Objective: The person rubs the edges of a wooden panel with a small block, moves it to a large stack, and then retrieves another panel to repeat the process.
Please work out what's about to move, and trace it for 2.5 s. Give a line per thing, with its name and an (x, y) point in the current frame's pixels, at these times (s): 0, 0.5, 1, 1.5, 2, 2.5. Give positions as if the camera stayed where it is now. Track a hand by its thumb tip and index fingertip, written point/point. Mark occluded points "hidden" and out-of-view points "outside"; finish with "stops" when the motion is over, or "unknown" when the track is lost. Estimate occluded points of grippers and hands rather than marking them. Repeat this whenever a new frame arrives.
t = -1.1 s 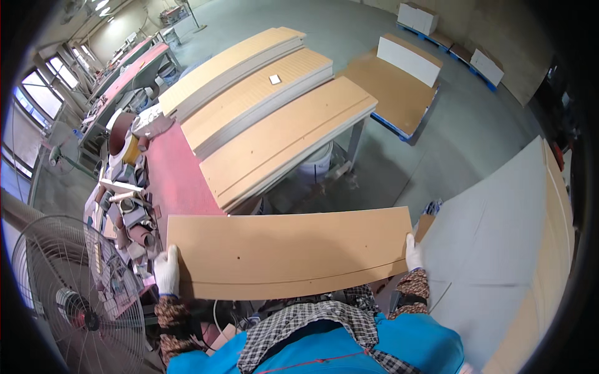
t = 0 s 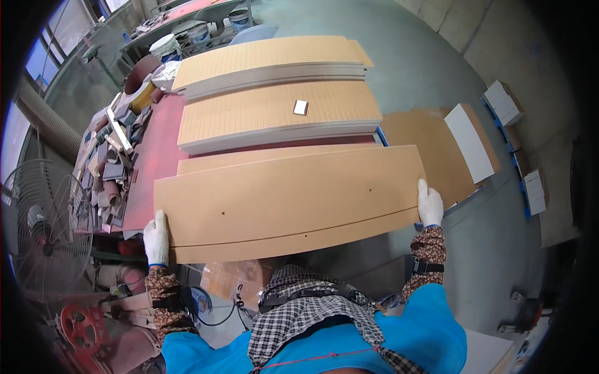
long grooved wooden panel: (295, 203) (287, 178) (281, 165) (277, 192) (287, 213) (288, 188)
left hand: (160, 211)/(165, 231) (180, 203)/(164, 202) (167, 193)/(159, 206) (163, 207)/(160, 209) (169, 212)/(168, 218) (168, 208)/(168, 213)
right hand: (421, 181)/(424, 196) (388, 181)/(395, 190) (379, 171)/(383, 180) (381, 210)/(388, 218) (391, 243)/(390, 250) (388, 196)/(396, 204)

